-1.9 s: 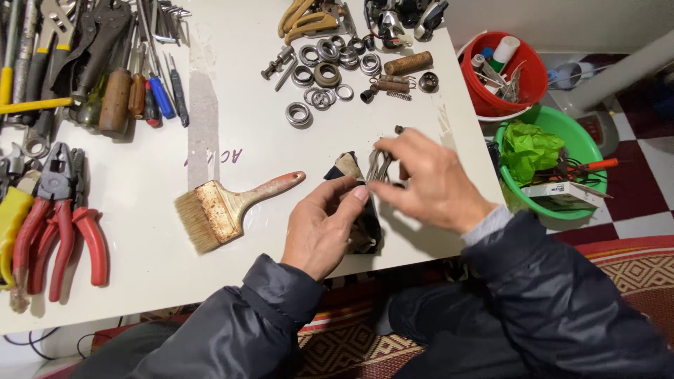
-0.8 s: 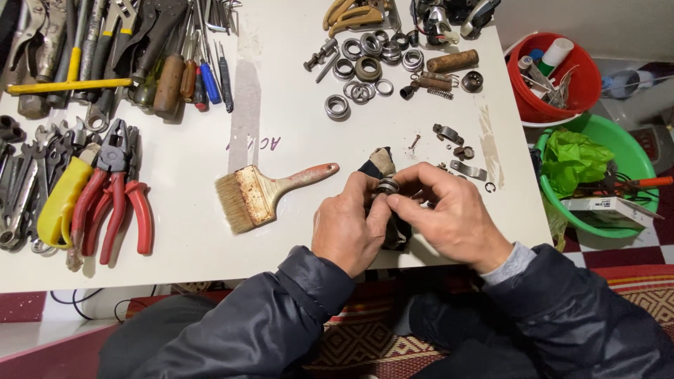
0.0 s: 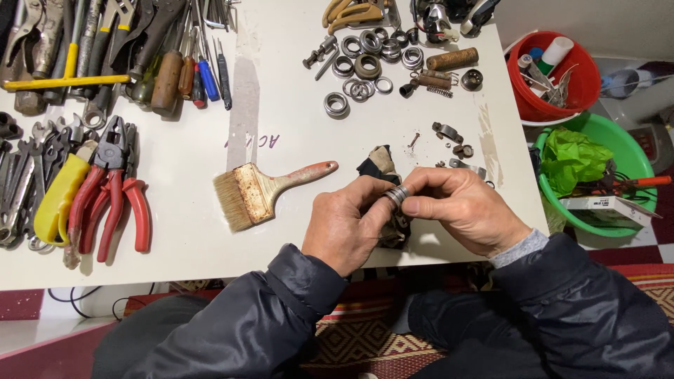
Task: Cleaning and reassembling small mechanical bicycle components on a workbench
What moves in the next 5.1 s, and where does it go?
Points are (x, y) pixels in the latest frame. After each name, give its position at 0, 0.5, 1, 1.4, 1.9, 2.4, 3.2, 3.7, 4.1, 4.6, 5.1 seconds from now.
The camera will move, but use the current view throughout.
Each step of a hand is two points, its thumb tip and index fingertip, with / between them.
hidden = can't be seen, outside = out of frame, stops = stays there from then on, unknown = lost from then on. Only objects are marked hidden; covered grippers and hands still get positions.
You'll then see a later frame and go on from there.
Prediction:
black and beige rag: (389, 200) (389, 200) (389, 200) (382, 201) (414, 189) (405, 229) (415, 201) (406, 215) (442, 187) (428, 203) (424, 192)
shiny silver loop clamp: (395, 197) (376, 186) (367, 180) (367, 177) (358, 167) (379, 180) (380, 176) (380, 173) (394, 178) (389, 172) (385, 167)
dark slotted metal clamp: (401, 194) (418, 169) (406, 177) hidden hidden hidden hidden hidden hidden hidden hidden
left hand: (388, 198)/(394, 186) (371, 184)/(378, 173) (355, 182)/(362, 161) (359, 183)/(362, 162) (351, 166)/(355, 150) (375, 182)/(381, 158) (389, 191)/(388, 171) (379, 206)/(394, 186) (403, 196)/(389, 190) (406, 210)/(404, 204) (386, 168)/(390, 169)
right hand: (403, 203)/(402, 199) (425, 168)/(420, 168) (408, 181)/(411, 181) (367, 216)/(371, 192) (429, 160)/(419, 159) (400, 202)/(401, 182) (419, 172)/(419, 151) (399, 191)/(404, 171) (452, 146)/(457, 140) (417, 166)/(425, 155) (439, 145)/(443, 138)

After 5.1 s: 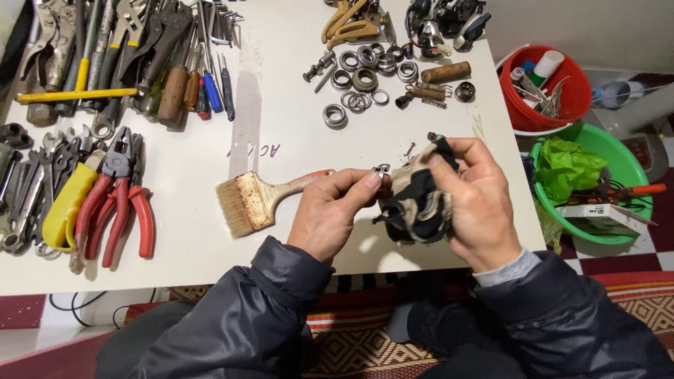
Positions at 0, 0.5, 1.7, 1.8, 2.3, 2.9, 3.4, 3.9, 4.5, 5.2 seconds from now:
black and beige rag: (418, 198) (401, 203) (412, 222) (417, 205) (397, 222) (398, 222) (398, 225) (426, 219) (423, 213) (413, 216)
shiny silver loop clamp: (381, 175) (383, 174) (375, 188) (372, 192) hidden hidden (372, 182) (386, 192) (392, 182) (389, 188)
left hand: (382, 176)/(387, 177) (381, 172)/(384, 179) (372, 195)/(372, 178) (369, 193)/(366, 177) (385, 209)/(380, 201) (381, 210)/(375, 201) (369, 189)/(361, 175) (379, 200)/(380, 184) (383, 211)/(389, 205) (383, 213)/(386, 209)
right hand: (432, 154)/(437, 147) (405, 172)/(406, 159) (395, 182)/(394, 174) (414, 165)/(411, 157) (385, 200)/(379, 178) (378, 213)/(377, 178) (383, 214)/(383, 178) (409, 216)/(405, 176) (401, 197)/(404, 164) (395, 194)/(395, 172)

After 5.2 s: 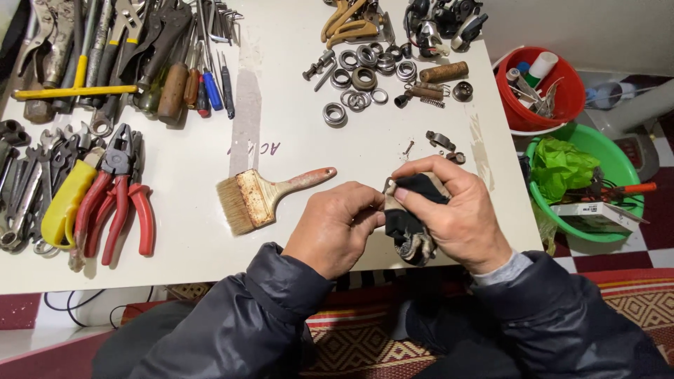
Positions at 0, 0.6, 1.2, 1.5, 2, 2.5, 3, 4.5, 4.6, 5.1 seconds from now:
black and beige rag: (413, 216) (442, 200) (439, 205) (422, 217) (431, 223) (417, 226) (417, 235) (383, 212) (373, 217) (390, 222)
shiny silver loop clamp: (389, 188) (384, 174) (381, 173) (399, 187) (397, 186) (386, 195) (397, 228) (322, 181) (328, 180) (335, 175)
left hand: (383, 213)/(385, 209) (375, 186)/(371, 177) (375, 185)/(370, 169) (388, 203)/(383, 184) (382, 192)/(382, 174) (375, 185)/(375, 169) (395, 208)/(402, 211) (332, 186)/(322, 177) (338, 185)/(328, 178) (340, 186)/(340, 183)
right hand: (395, 194)/(394, 172) (424, 176)/(426, 148) (424, 171)/(420, 161) (405, 189)/(408, 165) (411, 197)/(412, 175) (403, 205)/(402, 178) (393, 214)/(394, 202) (380, 208)/(380, 178) (371, 213)/(378, 175) (430, 193)/(436, 180)

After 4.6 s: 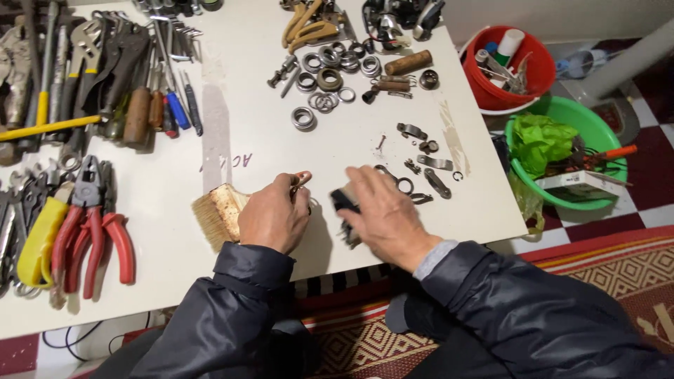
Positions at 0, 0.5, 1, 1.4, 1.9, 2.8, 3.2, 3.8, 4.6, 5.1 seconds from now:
black and beige rag: (347, 216) (361, 221) stops
shiny silver loop clamp: (295, 186) (301, 181) (307, 175) (293, 178) stops
dark slotted metal clamp: (385, 173) (385, 173) (388, 162) (354, 171) (352, 175) (349, 186) (351, 189) (369, 178) (364, 188) (354, 183)
left hand: (306, 190)/(298, 184) (312, 190)/(312, 186) (303, 166)/(298, 160) (353, 185)/(347, 154) (346, 180)/(341, 174) (335, 188)/(337, 174) (340, 192)/(343, 179) (317, 201)/(326, 196) (359, 195)/(358, 184) (357, 192)/(355, 190)
right hand: (344, 213)/(345, 175) (400, 185)/(405, 171) (390, 176)/(398, 165) (357, 190)/(364, 177) (352, 193)/(354, 178) (349, 198)/(352, 185) (355, 196)/(351, 188) (372, 182)/(370, 177) (372, 190)/(365, 186) (363, 207)/(353, 179)

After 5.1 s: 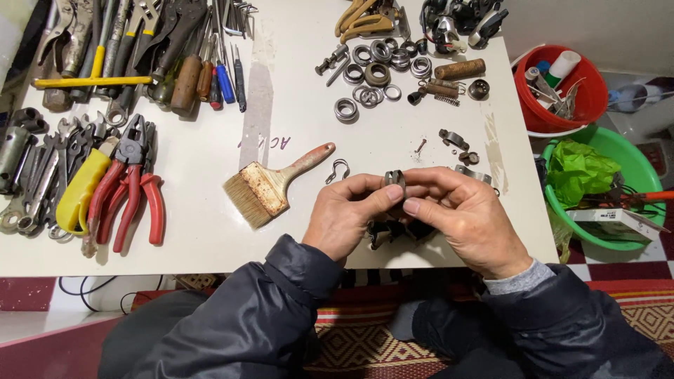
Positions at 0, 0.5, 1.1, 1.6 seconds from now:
black and beige rag: (395, 226) (395, 226) (395, 226) (395, 206)
dark slotted metal clamp: (395, 182) (394, 189) (391, 178) (369, 170)
left hand: (402, 191)/(398, 189) (401, 199)/(398, 207) (405, 197)/(396, 182) (376, 194)/(373, 167)

